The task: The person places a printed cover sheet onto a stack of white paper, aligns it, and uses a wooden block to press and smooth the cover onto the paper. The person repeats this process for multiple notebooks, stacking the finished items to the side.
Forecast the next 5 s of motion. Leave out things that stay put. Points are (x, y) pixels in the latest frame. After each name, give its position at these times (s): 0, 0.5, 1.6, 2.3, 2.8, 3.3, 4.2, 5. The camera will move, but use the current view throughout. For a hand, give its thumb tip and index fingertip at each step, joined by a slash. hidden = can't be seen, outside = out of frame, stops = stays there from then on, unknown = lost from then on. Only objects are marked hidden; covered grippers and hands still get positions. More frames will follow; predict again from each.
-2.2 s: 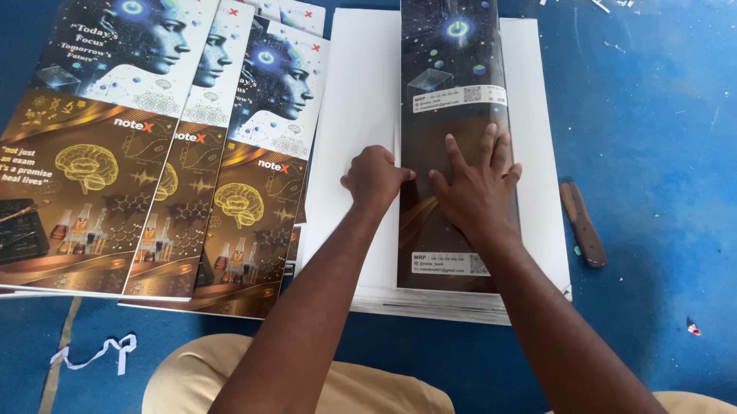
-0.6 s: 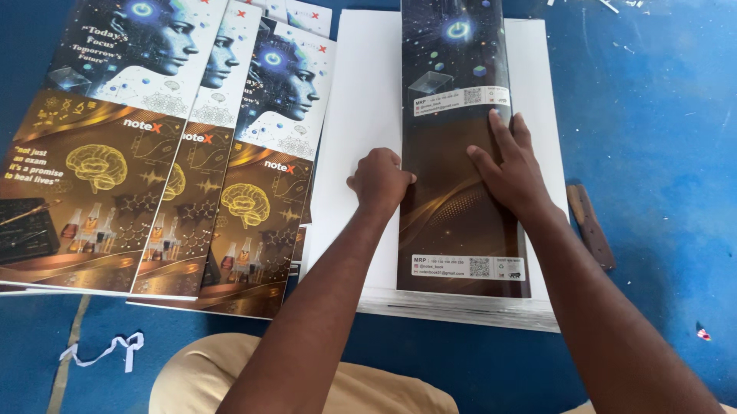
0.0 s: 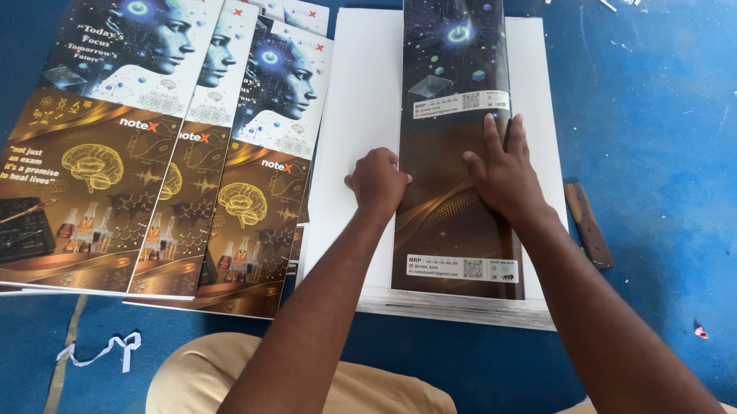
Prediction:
left hand: (409, 177)/(395, 162) (409, 177)/(395, 159) (423, 202)/(420, 167) (425, 212)/(420, 154) (424, 209)/(433, 129) (423, 209)/(432, 135) stops
right hand: (467, 156)/(490, 116) (466, 157)/(489, 120) (465, 161)/(486, 126) (465, 161)/(484, 130) (460, 163)/(480, 130) (459, 165)/(478, 131) (456, 174)/(486, 117) (456, 176)/(484, 123)

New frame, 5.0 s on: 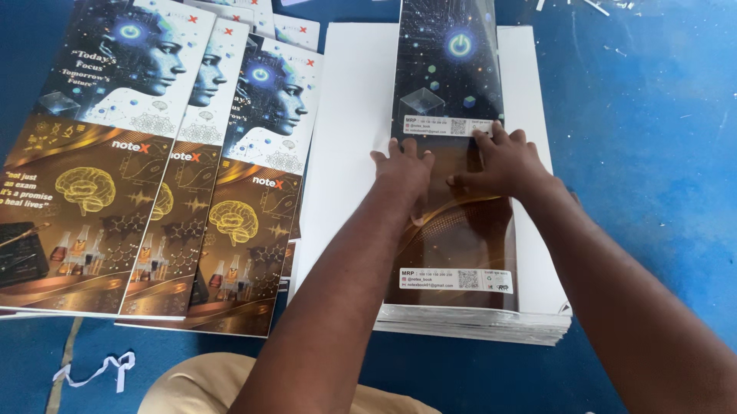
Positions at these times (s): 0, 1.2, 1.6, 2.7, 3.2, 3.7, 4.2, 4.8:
brown wooden block: hidden (591, 246) (587, 239) (509, 225) (513, 213) (508, 172) (503, 132) (505, 108)
right hand: (452, 187)/(480, 132) (565, 203)/(566, 198) (577, 234)/(593, 217) (512, 226)/(509, 214) (512, 216)/(512, 202) (511, 180)/(514, 165) (513, 145)/(513, 126) (511, 126)/(514, 112)

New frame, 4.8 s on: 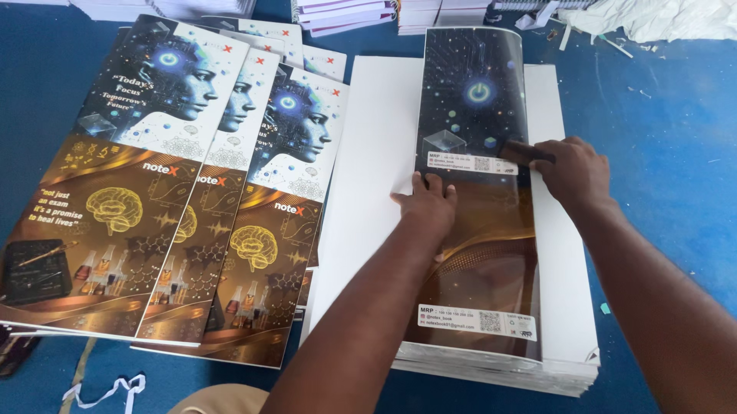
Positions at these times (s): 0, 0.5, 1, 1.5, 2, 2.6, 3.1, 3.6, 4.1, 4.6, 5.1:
brown wooden block: (537, 158) (533, 146) (530, 130) (528, 115) (527, 105) (525, 95) (523, 88) (524, 82) (521, 90) (519, 108) (520, 128)
right hand: (534, 163)/(537, 149) (533, 152)/(539, 137) (532, 135)/(538, 122) (529, 120)/(537, 109) (526, 110)/(531, 102) (524, 102)/(532, 95) (521, 92)/(531, 90) (519, 84)/(539, 83) (519, 96)/(526, 91) (516, 113)/(523, 102) (522, 132)/(522, 121)

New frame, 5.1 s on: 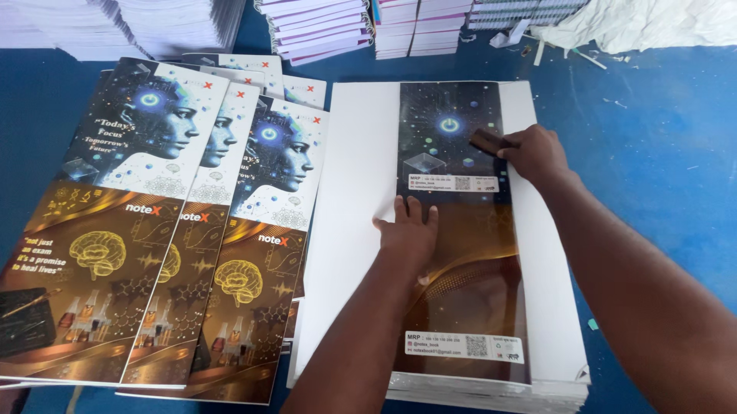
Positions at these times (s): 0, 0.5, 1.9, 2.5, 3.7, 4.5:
brown wooden block: (500, 148) (501, 170) (508, 219) (512, 244) (519, 292) (518, 308)
right hand: (502, 153)/(502, 142) (503, 176)/(503, 159) (509, 226)/(509, 205) (515, 250)/(511, 228) (519, 298)/(512, 275) (520, 316)/(512, 295)

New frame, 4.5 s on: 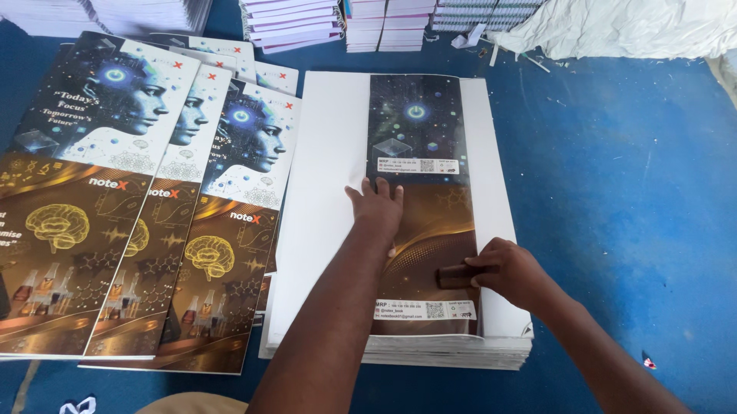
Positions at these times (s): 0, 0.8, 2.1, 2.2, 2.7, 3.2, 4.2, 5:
brown wooden block: (472, 275) (473, 298) (480, 326) (482, 330) (511, 335) (551, 267) stops
right hand: (474, 281)/(466, 264) (478, 304)/(465, 283) (485, 329)/(469, 313) (487, 332)/(472, 318) (511, 335)/(508, 332) (546, 258)/(550, 251) (490, 254)/(503, 243) (470, 248)/(479, 240)

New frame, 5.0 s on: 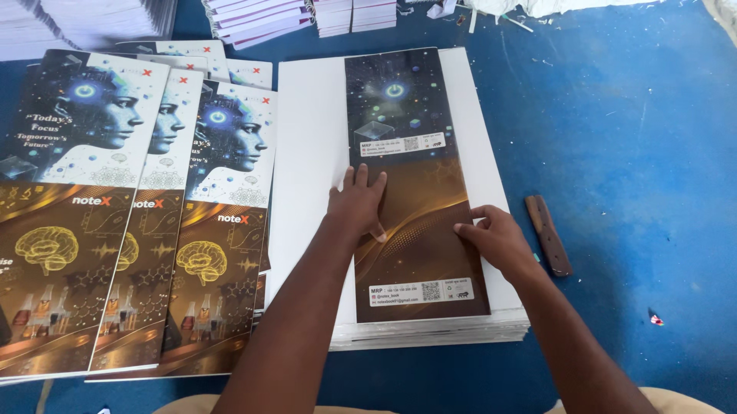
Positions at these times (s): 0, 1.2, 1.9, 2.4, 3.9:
folded printed notebook cover: (405, 163) (401, 160) (360, 158) (316, 155) (194, 144)
left hand: (380, 244)/(384, 171) (465, 191)/(409, 159) (375, 170)/(356, 151) (307, 174)/(286, 122) (138, 195)/(121, 142)
right hand: (458, 227)/(468, 218) (472, 228)/(439, 198) (447, 234)/(454, 209) stops

